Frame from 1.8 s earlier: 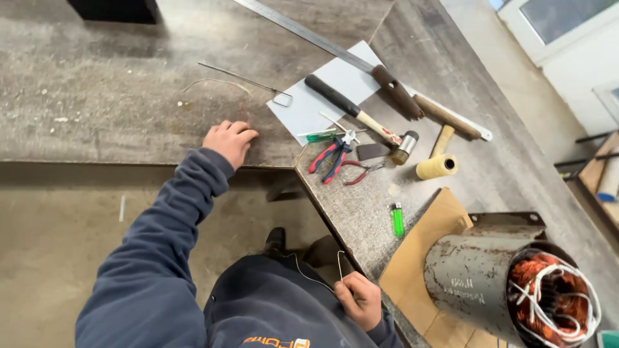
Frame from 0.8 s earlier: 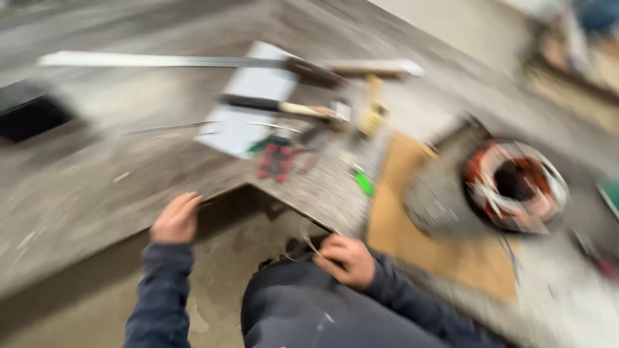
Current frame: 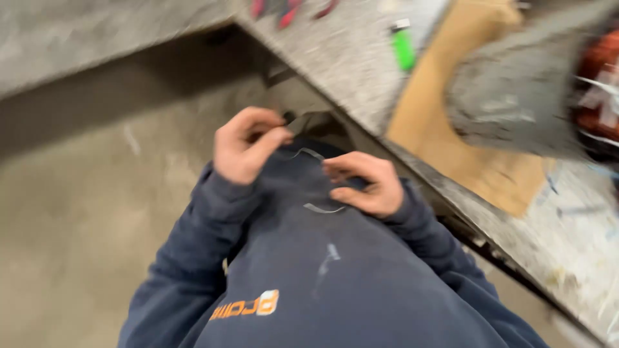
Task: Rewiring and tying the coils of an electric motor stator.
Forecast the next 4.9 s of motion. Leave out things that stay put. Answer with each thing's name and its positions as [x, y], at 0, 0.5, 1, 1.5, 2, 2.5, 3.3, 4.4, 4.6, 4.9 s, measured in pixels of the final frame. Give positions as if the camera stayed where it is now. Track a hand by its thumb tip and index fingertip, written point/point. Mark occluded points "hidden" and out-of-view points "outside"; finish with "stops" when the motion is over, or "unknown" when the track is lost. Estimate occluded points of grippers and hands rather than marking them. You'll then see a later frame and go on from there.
thin white wire: [321, 179] [329, 186] [327, 175] [324, 182] [321, 171] [317, 149] [306, 128] [298, 147] [299, 149] [290, 149]
short copper wire piece: hidden hidden [294, 141] [300, 143] [308, 146] [318, 140] [318, 142] [319, 165] [319, 169] [319, 174]
left hand: [278, 132]/[277, 124] [291, 153]/[285, 148] [299, 160]/[294, 154] [302, 165]/[298, 157] [305, 169]/[300, 147] [308, 165]/[310, 157] [301, 165]/[309, 154] [296, 183]/[299, 163] [297, 182]/[302, 162] [304, 182]/[307, 166]
right hand: [335, 192]/[329, 163] [343, 213]/[338, 203] [338, 199]/[337, 194] [336, 193]/[340, 191] [333, 180]/[336, 177] [327, 160]/[330, 152] [306, 166]/[305, 157] [319, 167]/[310, 170] [317, 173]/[314, 172] [317, 173]/[320, 167]

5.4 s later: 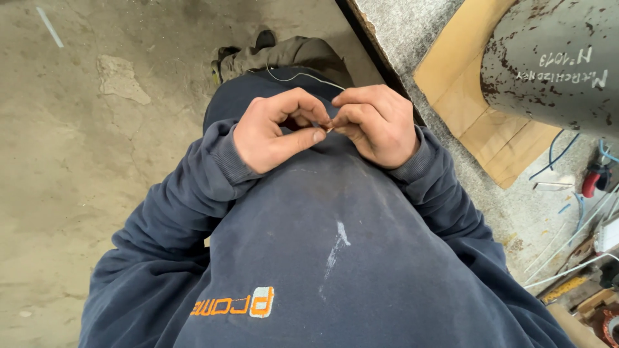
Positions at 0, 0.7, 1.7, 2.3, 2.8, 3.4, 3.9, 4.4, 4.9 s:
thin white wire: [314, 78] [322, 86] [327, 89] [334, 84] [334, 85] [333, 85] [334, 84] [334, 84] [323, 90]
short copper wire piece: [327, 127] [330, 143] [327, 122] [327, 134] [325, 125] [323, 125] hidden hidden hidden
right hand: [331, 126]/[341, 115] [331, 141]/[339, 130] [346, 122]/[348, 108] [337, 137]/[336, 126] [331, 135]/[335, 124] [328, 138]/[334, 127] [327, 139]/[330, 123] [329, 138]/[331, 125] [330, 129]/[330, 120]

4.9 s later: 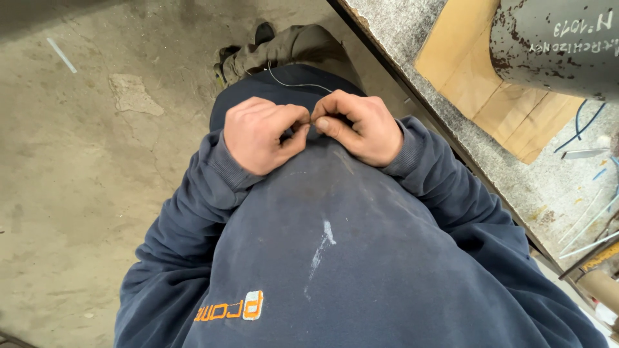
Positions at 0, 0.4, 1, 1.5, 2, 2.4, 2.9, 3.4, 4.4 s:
thin white wire: [308, 85] [303, 89] [302, 90] [300, 96] [299, 97] [313, 93] [315, 98] [318, 103] [325, 114]
short copper wire piece: hidden [312, 130] [314, 125] [313, 124] [313, 124] [314, 126] [311, 115] [307, 104] hidden
left hand: [307, 128]/[302, 123] [305, 132]/[308, 130] [305, 127]/[307, 128] [306, 130]/[307, 119] [304, 127]/[306, 121] [305, 126]/[311, 122] [302, 116]/[305, 119] [304, 112]/[305, 108] [298, 121]/[304, 112]
right hand: [320, 123]/[319, 115] [320, 122]/[321, 111] [322, 127]/[319, 104] [323, 122]/[324, 102] [321, 125]/[320, 89] [326, 126]/[334, 110] [320, 124]/[322, 112] [331, 106]/[330, 98] [341, 111]/[340, 100]

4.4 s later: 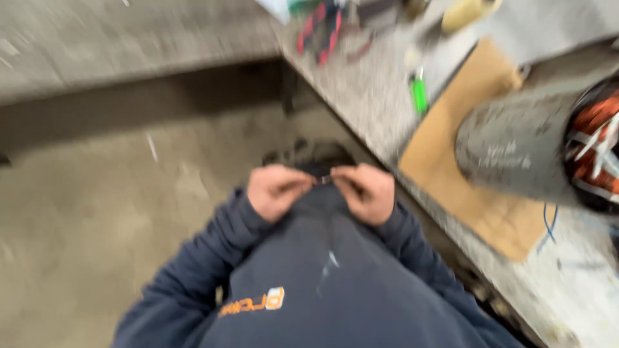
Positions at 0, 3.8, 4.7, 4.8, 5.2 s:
right hand: [337, 176]/[335, 169] [348, 178]/[341, 180] [353, 174]/[346, 179] [352, 175]/[347, 180] [353, 181]/[349, 184]

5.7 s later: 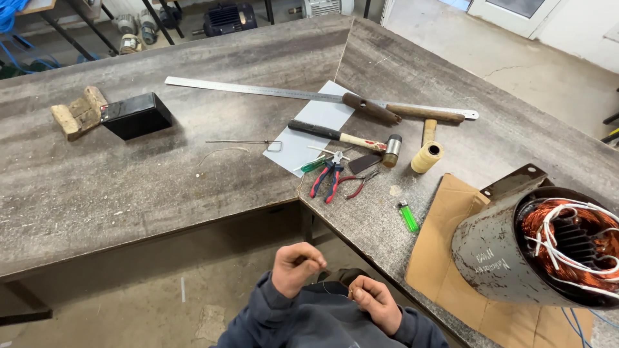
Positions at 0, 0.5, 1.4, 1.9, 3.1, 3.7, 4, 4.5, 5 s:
thin white wire: [334, 284] hidden hidden [285, 287] [283, 285] [287, 288] [286, 292] [280, 299] [282, 298]
left hand: [320, 265]/[320, 263] [313, 260]/[321, 259] [345, 303]/[345, 293] [347, 309]/[348, 305] [346, 302]/[348, 299] [351, 301]/[348, 291] [349, 296]/[348, 291] [346, 299]/[350, 301] [344, 289]/[349, 296]
right hand: [356, 292]/[354, 297] [350, 298]/[349, 304] [351, 296]/[349, 283] [353, 304]/[353, 295] [351, 295]/[351, 290] [357, 291]/[356, 287] [359, 292]/[356, 285] [358, 291]/[357, 287] [360, 284]/[357, 283]

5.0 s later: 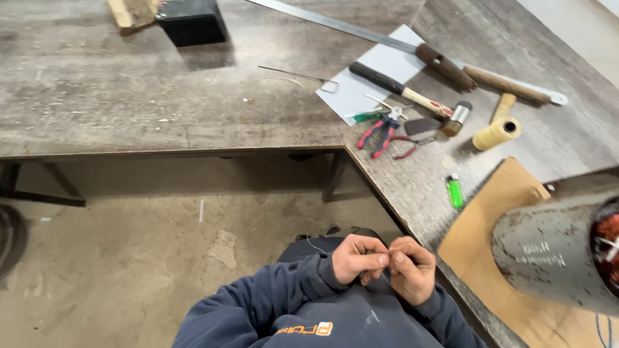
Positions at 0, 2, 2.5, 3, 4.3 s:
thin white wire: [315, 246] hidden hidden hidden [336, 233]
small red-handled cutters: [410, 145] [445, 155] [443, 164] [455, 169] [405, 230]
right hand: [398, 256]/[394, 254] [388, 176]/[402, 150] [402, 177]/[420, 156] [412, 192]/[432, 170] [400, 248]/[395, 228]

